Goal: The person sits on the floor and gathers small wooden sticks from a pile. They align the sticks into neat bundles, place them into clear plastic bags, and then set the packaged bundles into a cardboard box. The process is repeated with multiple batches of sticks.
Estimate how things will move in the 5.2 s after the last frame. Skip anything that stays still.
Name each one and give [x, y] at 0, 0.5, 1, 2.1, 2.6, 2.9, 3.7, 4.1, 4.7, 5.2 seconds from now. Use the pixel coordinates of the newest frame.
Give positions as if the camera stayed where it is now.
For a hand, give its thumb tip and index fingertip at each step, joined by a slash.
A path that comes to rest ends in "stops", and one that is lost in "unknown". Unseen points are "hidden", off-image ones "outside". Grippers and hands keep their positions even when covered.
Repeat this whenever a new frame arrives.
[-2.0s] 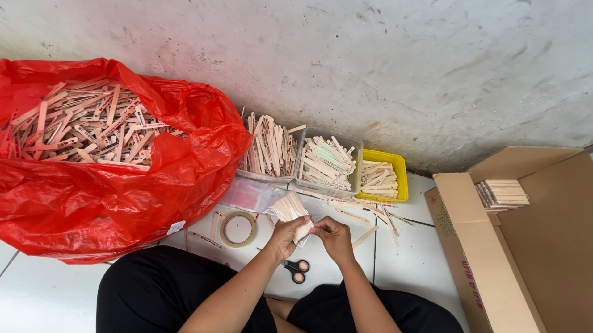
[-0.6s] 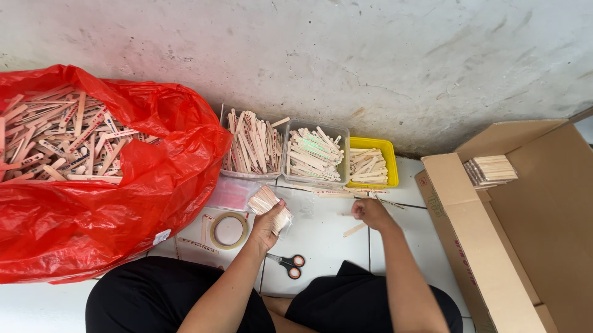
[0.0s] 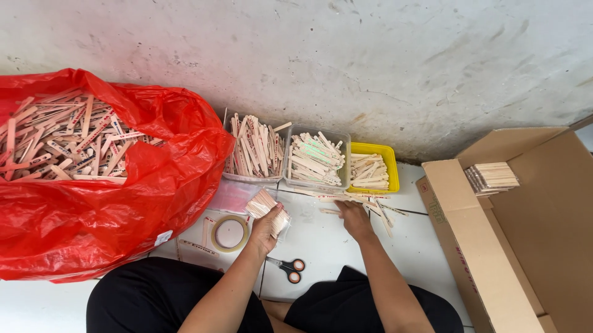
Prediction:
clear plastic bag of wooden sticks: [268, 211] [268, 210] [264, 209] [261, 211] [262, 210] [261, 209] [278, 217] [272, 216] [295, 231] [301, 230]
plain wooden stick: [334, 212] [333, 205] [326, 210] [284, 212] [281, 211] [283, 214] [296, 222] [293, 225] hidden hidden
left hand: [281, 203]/[281, 207] [281, 203]/[280, 207] [278, 202]/[275, 204] [275, 204]/[270, 202] [279, 204]/[270, 201] [276, 202]/[267, 200] [296, 215]/[286, 208] [288, 211]/[283, 209] [311, 237]/[303, 226] [302, 219]/[303, 222]
right hand: [340, 214]/[336, 205] [337, 209]/[337, 205] [328, 217]/[328, 214] [300, 229]/[294, 211] [302, 231]/[291, 209] [302, 230]/[293, 213] [303, 233]/[302, 217] [300, 240]/[296, 219] [309, 212]/[306, 215] [311, 209]/[313, 216]

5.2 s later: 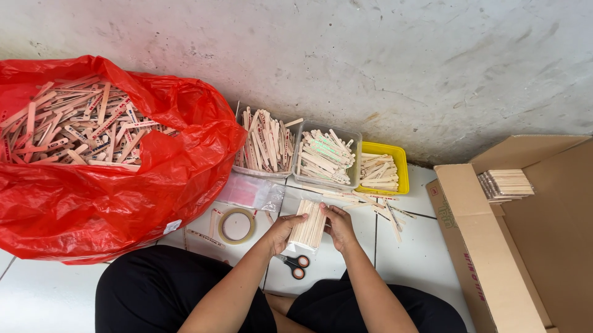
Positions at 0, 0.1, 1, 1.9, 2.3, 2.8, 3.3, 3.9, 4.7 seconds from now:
clear plastic bag of wooden sticks: [309, 225] [312, 224] [304, 213] [319, 219] [320, 217] [320, 228] stops
wooden stick with red print: hidden hidden hidden hidden hidden [300, 188] [309, 203] [317, 202] [345, 206]
wooden stick with red print: hidden hidden hidden hidden hidden [297, 177] [304, 197] [303, 197] [299, 204]
left hand: [310, 214]/[311, 217] [310, 216]/[312, 220] [311, 217]/[305, 212] [263, 146]/[256, 146] [258, 143]/[255, 136] [297, 183]/[300, 177] [303, 201]/[305, 192] [307, 200]/[306, 198] [299, 209]/[295, 211]
right hand: [319, 204]/[322, 212] [321, 204]/[323, 211] [313, 219]/[318, 205] [330, 211]/[331, 206] [327, 211]/[325, 207] [308, 203]/[307, 198] [311, 208]/[310, 203] [318, 205]/[318, 203] [337, 215]/[340, 215]

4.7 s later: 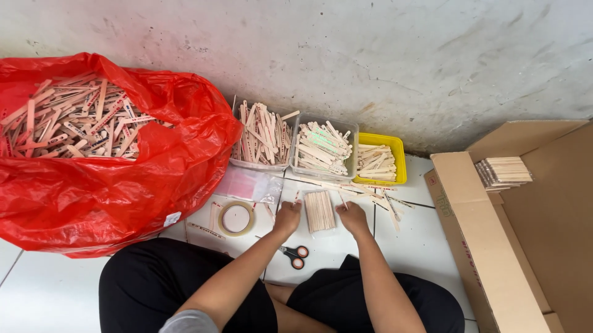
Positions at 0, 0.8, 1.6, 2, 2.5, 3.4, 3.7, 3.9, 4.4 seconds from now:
clear plastic bag of wooden sticks: [320, 212] [307, 206] [284, 195] [284, 195] [285, 195] [305, 209] [301, 207] [305, 205] [304, 211]
wooden stick with red print: [342, 199] [329, 194] [319, 207] [311, 211] [310, 208] [331, 211] hidden hidden hidden
wooden stick with red print: [296, 198] [281, 196] [261, 201] [263, 200] [263, 201] [287, 219] [285, 216] [263, 202] [294, 204]
left hand: [297, 202]/[293, 205] [305, 200]/[291, 200] [282, 191]/[270, 196] [282, 191]/[270, 197] [282, 190]/[270, 197] [310, 211]/[295, 216] [310, 208]/[294, 212] [294, 198]/[278, 197] [309, 213]/[295, 210]
right hand: [335, 208]/[338, 208] [321, 202]/[319, 202] [327, 217]/[322, 212] [325, 219]/[318, 217] [324, 216]/[318, 214] [323, 203]/[338, 202] [324, 198]/[321, 200] [329, 198]/[326, 195] [311, 205]/[316, 191]

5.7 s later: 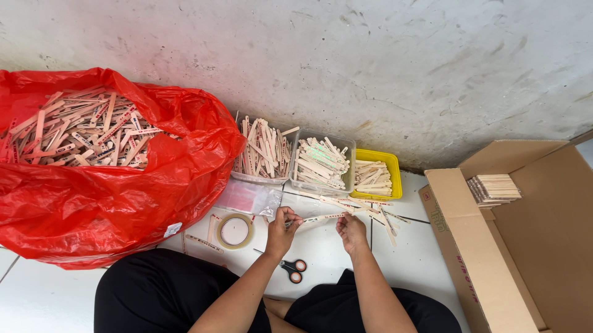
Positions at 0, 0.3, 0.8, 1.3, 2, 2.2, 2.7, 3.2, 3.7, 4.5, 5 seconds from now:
clear plastic bag of wooden sticks: [321, 218] [312, 220] [302, 221] [308, 233] [287, 215] [287, 213] [285, 211] [276, 207] [267, 208] [268, 206] [272, 207]
plain wooden stick: hidden hidden hidden hidden hidden hidden [334, 209] [315, 207] [294, 226] [291, 221] [289, 221]
left hand: [301, 221]/[292, 214] [304, 228]/[297, 214] [300, 224]/[293, 212] [304, 221]/[293, 211] [293, 207]/[286, 206] [294, 204]/[289, 204] [290, 203]/[284, 202] [284, 200]/[274, 200] [275, 200]/[269, 200] [276, 199]/[270, 196] [281, 204]/[275, 201]
right hand: [346, 213]/[343, 214] [323, 217]/[328, 215] [316, 222]/[317, 212] [322, 213]/[320, 217] [311, 216]/[308, 221] [313, 213]/[310, 217] [344, 215]/[343, 213] [329, 219]/[325, 222] [305, 229]/[302, 229] [301, 230]/[301, 224] [300, 234]/[299, 225]

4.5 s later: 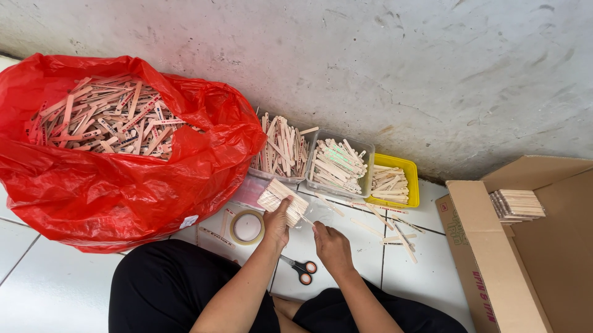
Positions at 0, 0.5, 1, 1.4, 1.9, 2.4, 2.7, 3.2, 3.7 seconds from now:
clear plastic bag of wooden sticks: [284, 203] [288, 204] [291, 203] [289, 203] [286, 203] [282, 199] [290, 202] [291, 202] [306, 209]
left hand: [292, 197]/[285, 193] [297, 202]/[291, 198] [301, 203]/[295, 198] [296, 198]/[288, 195] [293, 197]/[285, 195] [291, 192]/[279, 187] [303, 198]/[289, 192] [297, 199]/[286, 194] [315, 211]/[309, 204]
right hand: [315, 230]/[316, 224] [313, 233]/[313, 224] [321, 243]/[315, 219] [317, 231]/[315, 229] [315, 226]/[314, 222] [318, 224]/[315, 226] [320, 224]/[316, 225] [321, 227]/[318, 226] [316, 227]/[317, 232]

